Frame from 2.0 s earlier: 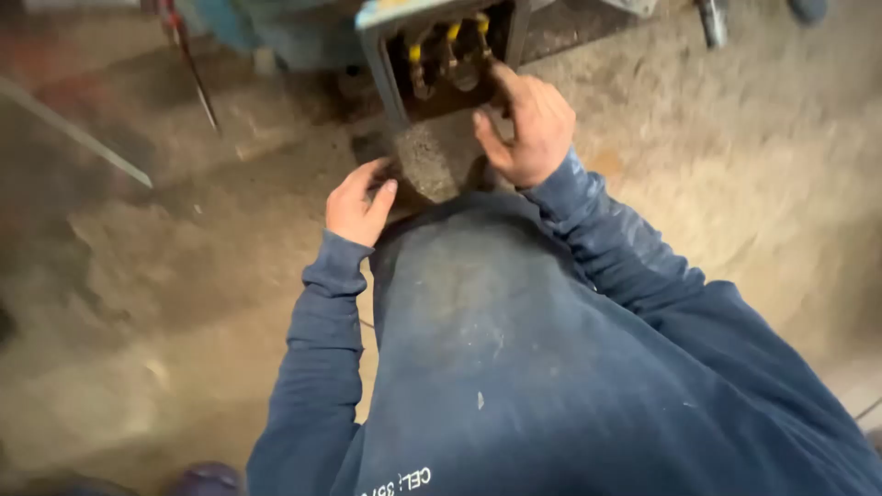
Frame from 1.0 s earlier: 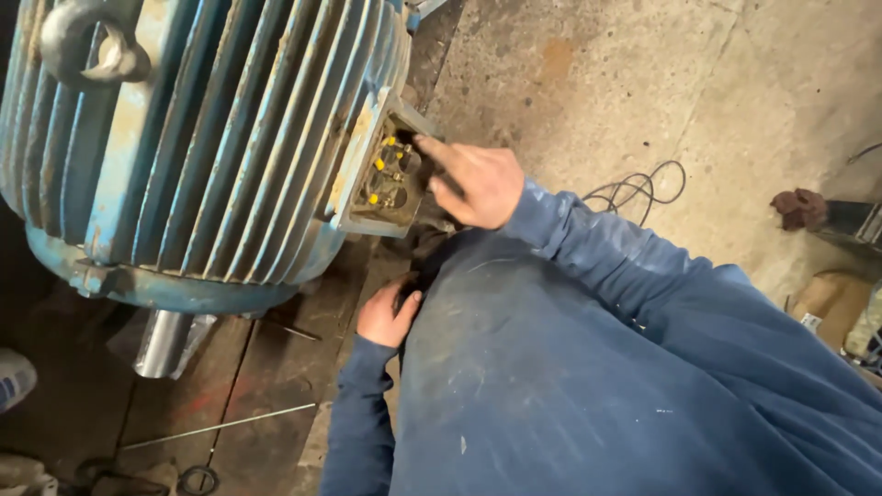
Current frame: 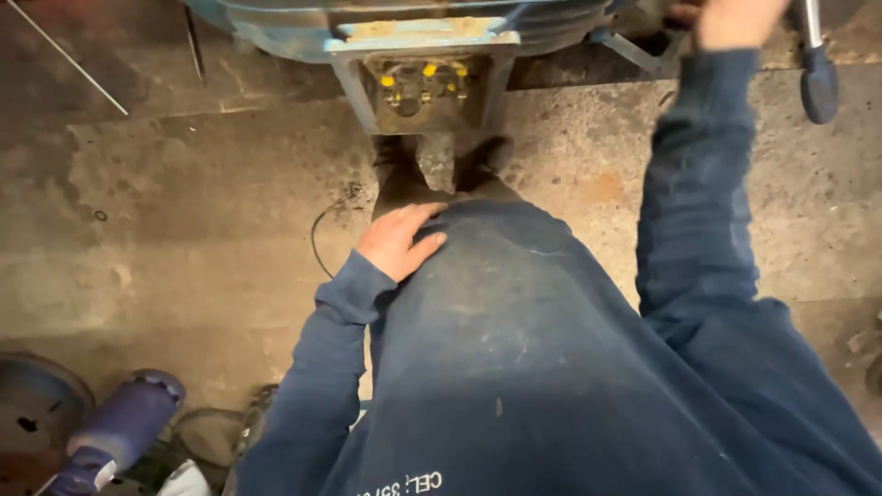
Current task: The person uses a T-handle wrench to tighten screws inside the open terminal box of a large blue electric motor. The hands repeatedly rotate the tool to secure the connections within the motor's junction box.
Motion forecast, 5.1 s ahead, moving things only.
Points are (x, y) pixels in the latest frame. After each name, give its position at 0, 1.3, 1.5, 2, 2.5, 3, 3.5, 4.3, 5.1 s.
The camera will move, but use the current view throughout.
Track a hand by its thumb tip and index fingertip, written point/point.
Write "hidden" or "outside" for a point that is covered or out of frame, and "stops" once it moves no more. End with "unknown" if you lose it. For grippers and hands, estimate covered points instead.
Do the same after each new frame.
silver T-handle socket wrench: hidden (450, 223) (459, 214) (464, 195) (463, 203) (456, 204) (467, 207) (461, 184) (468, 198)
left hand: (441, 241)/(440, 208) (448, 176)/(471, 173) (447, 150)/(474, 156) (452, 141)/(486, 141) (452, 179)/(482, 178) (466, 176)/(469, 171) (454, 185)/(456, 190) (443, 184)/(470, 166) (468, 236)/(495, 243)

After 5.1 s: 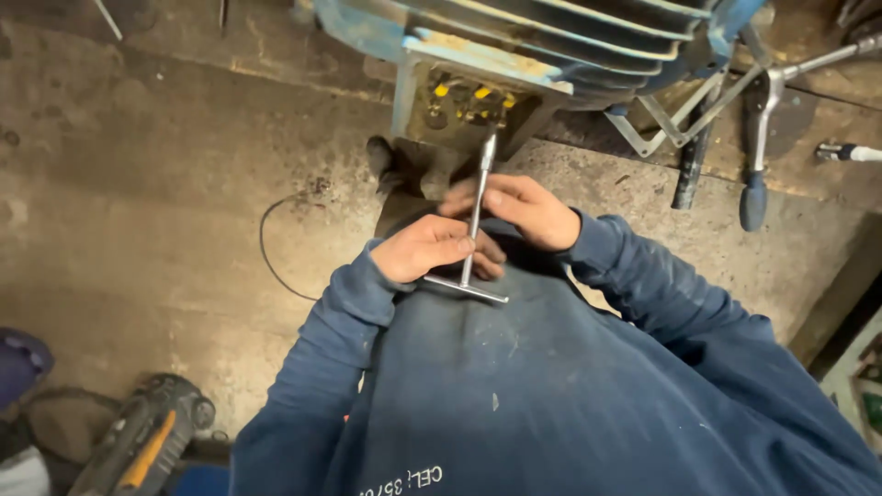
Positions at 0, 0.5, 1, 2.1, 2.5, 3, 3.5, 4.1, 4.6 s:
left hand: (473, 245)/(494, 259) (470, 218)/(492, 231) (471, 204)/(493, 227) (478, 207)/(499, 228) (480, 232)/(476, 234) (479, 226)/(487, 226) (474, 229)/(478, 233) (482, 205)/(499, 214) (487, 203)/(489, 211)
right hand: (491, 195)/(453, 185) (483, 186)/(452, 186) (482, 188)/(462, 171) (481, 177)/(462, 172) (480, 181)/(463, 173) (475, 186)/(464, 183) (491, 183)/(462, 178) (468, 269)/(481, 242) (452, 280)/(471, 269)

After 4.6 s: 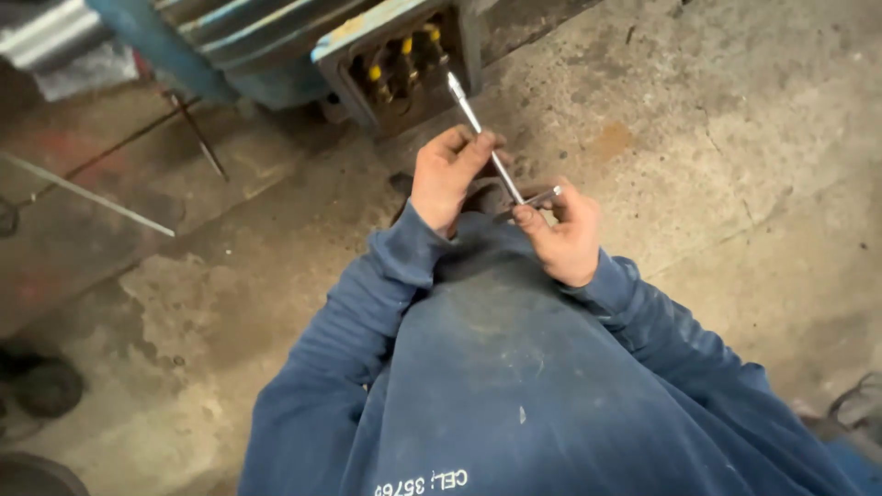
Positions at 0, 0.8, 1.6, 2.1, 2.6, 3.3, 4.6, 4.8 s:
silver T-handle socket wrench: (487, 142) (479, 149) (479, 138) (480, 131) (476, 127) (474, 135) (489, 141) (467, 139)
left hand: (484, 142)/(495, 149) (452, 161)/(451, 119) (462, 169)/(435, 108) (461, 170)/(434, 117) (452, 167)/(435, 100) (456, 171)/(439, 97) (455, 166)/(435, 92) (458, 164)/(447, 107)
right hand: (504, 227)/(514, 207) (497, 210)/(494, 219) (499, 203)/(509, 197) (504, 219)/(485, 169) (478, 198)/(481, 167) (532, 171)/(506, 219) (523, 193)/(500, 160) (495, 189)/(491, 157)

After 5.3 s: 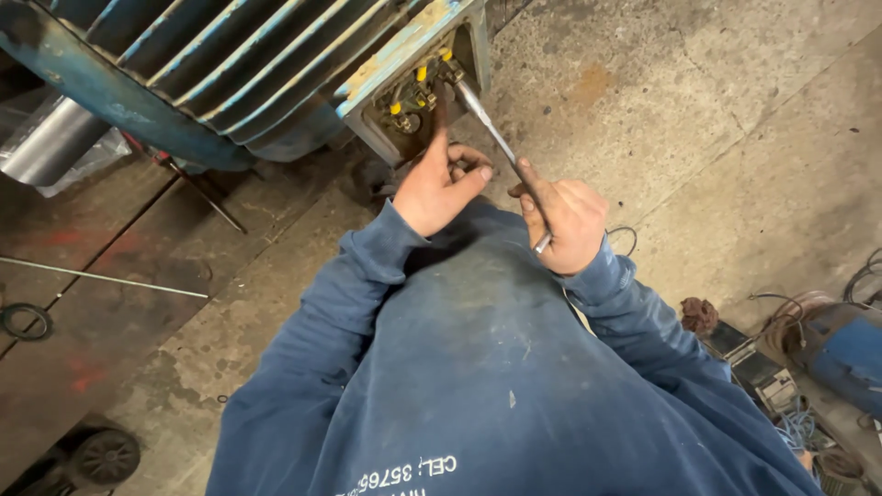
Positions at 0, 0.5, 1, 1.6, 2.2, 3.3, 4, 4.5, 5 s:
silver T-handle socket wrench: (500, 142) (496, 136) (498, 141) (493, 181) (487, 175) (493, 177) (490, 181) (475, 181) (491, 181)
left hand: (485, 176)/(453, 112) (482, 179)/(446, 105) (484, 182)/(447, 107) (455, 180)/(469, 157) (463, 163)/(487, 138) (476, 159)/(489, 152) (483, 156)/(501, 158) (449, 209)/(463, 174) (445, 206)/(447, 188)
right hand: (526, 192)/(520, 159) (531, 188)/(507, 147) (505, 194)/(516, 153) (514, 219)/(515, 193) (503, 221)/(501, 192) (540, 237)/(554, 197) (477, 303)/(474, 287) (458, 195)/(481, 153) (471, 201)/(488, 178)

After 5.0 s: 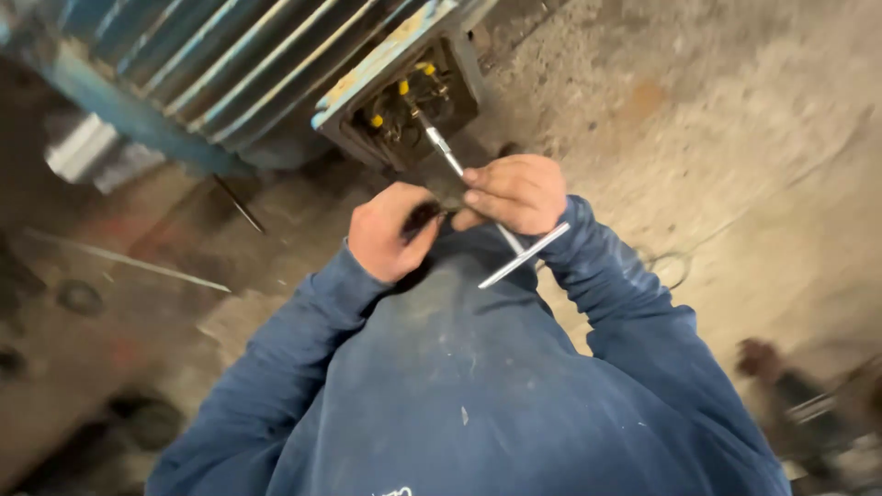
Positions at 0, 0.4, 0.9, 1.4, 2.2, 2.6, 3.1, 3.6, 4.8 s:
silver T-handle socket wrench: (477, 193) (462, 203) (446, 205) (473, 215) (464, 203) (460, 209) (476, 183) (477, 184) (465, 183)
left hand: (435, 216)/(436, 198) (462, 225)/(499, 207) (496, 230)/(517, 215) (491, 241)/(520, 204) (504, 221)/(525, 200) (485, 240)/(514, 219) (504, 208)/(518, 214) (507, 213)/(517, 216) (478, 202)/(497, 208)
right hand: (458, 212)/(470, 189) (473, 202)/(431, 219) (451, 225)/(419, 234) (469, 216)/(463, 214) (467, 229)/(434, 241) (471, 216)/(455, 223) (462, 176)/(462, 182) (469, 177)/(455, 187) (461, 164)/(448, 180)

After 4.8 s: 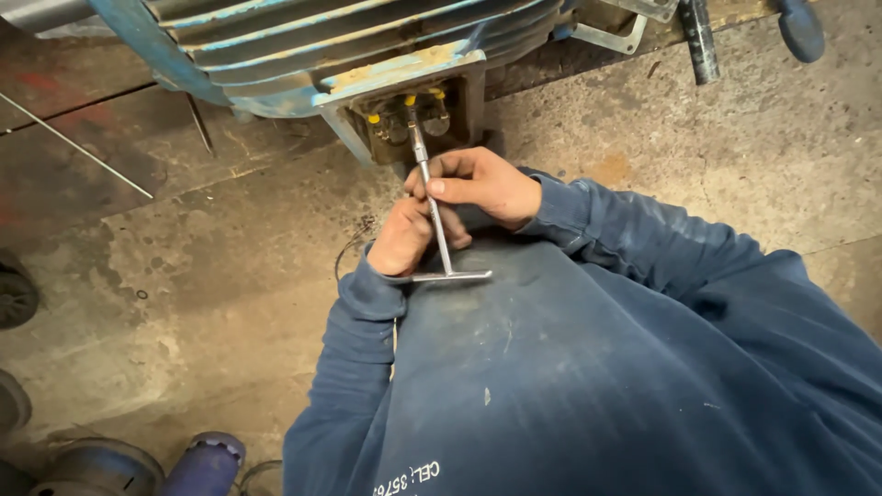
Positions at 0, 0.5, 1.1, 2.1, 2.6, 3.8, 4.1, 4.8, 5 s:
left hand: (436, 222)/(450, 232) (440, 224)/(451, 234) (437, 226)/(462, 235) (433, 214)/(461, 225) (454, 226)/(439, 233) (435, 208)/(450, 221) (433, 207)/(449, 222) (419, 193)/(439, 196) (419, 197)/(440, 195)
right hand: (433, 186)/(417, 192) (427, 182)/(416, 195) (427, 176)/(409, 196) (430, 171)/(423, 187) (499, 227)/(498, 209) (453, 290)/(444, 289) (419, 273)/(457, 272) (428, 277)/(446, 259) (434, 268)/(448, 248)

